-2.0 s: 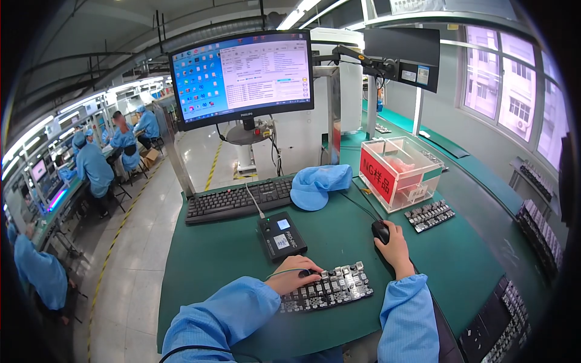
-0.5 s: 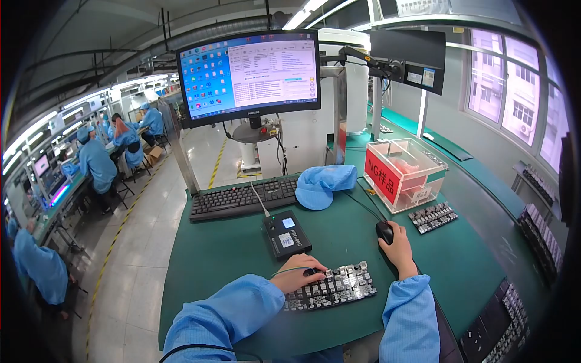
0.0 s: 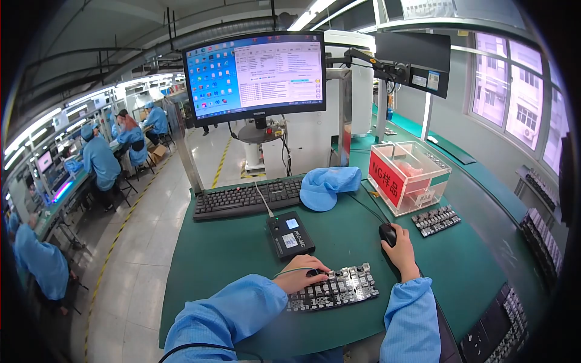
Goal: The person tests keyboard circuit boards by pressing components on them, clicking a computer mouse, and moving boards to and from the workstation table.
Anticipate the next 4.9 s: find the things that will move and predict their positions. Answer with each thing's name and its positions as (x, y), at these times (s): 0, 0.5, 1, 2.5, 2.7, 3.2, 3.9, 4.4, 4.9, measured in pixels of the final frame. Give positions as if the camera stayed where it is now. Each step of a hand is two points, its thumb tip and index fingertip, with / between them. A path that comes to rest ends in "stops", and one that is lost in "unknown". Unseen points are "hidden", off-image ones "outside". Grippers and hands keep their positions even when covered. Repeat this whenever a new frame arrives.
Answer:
small black test probe with green wire: (312, 273) (312, 273) (312, 273) (312, 273) (313, 273) (312, 274) (312, 273) (312, 273) (323, 257)

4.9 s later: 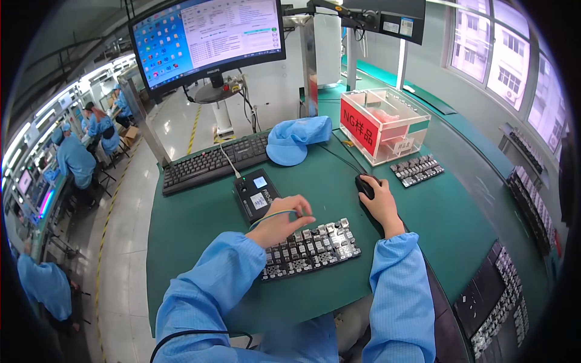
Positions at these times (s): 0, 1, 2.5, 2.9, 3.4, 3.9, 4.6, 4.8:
small black test probe with green wire: (293, 216) (311, 224) stops
left hand: (314, 222)/(306, 216) (327, 231)/(319, 225) (326, 232)/(328, 219) stops

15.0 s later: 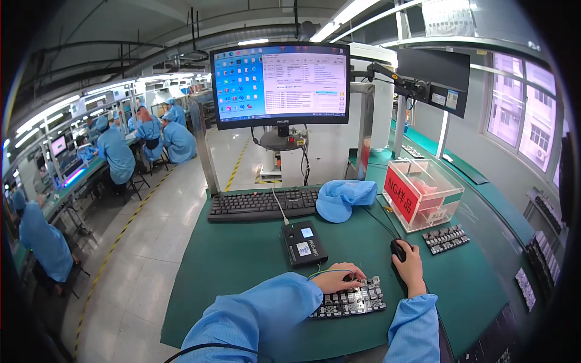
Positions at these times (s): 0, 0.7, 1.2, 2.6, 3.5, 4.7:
small black test probe with green wire: (350, 277) (349, 276) (349, 276) (356, 255) (371, 278) (369, 275)
left hand: (359, 286)/(363, 278) (359, 286)/(364, 276) (360, 287)/(363, 279) (371, 267)/(371, 259) (380, 283)/(378, 275) (380, 283)/(380, 274)

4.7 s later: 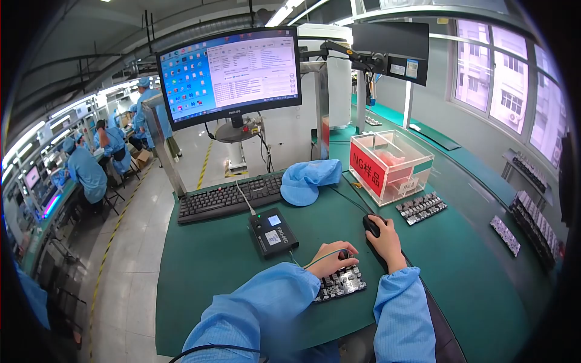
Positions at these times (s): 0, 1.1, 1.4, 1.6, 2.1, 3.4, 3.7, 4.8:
right hand: (368, 234)/(372, 217) (367, 236)/(371, 218) (369, 236)/(372, 219) (368, 236)/(372, 219) (373, 223)/(381, 211) (396, 228)/(404, 215) (402, 228)/(410, 218) (401, 239)/(404, 237)

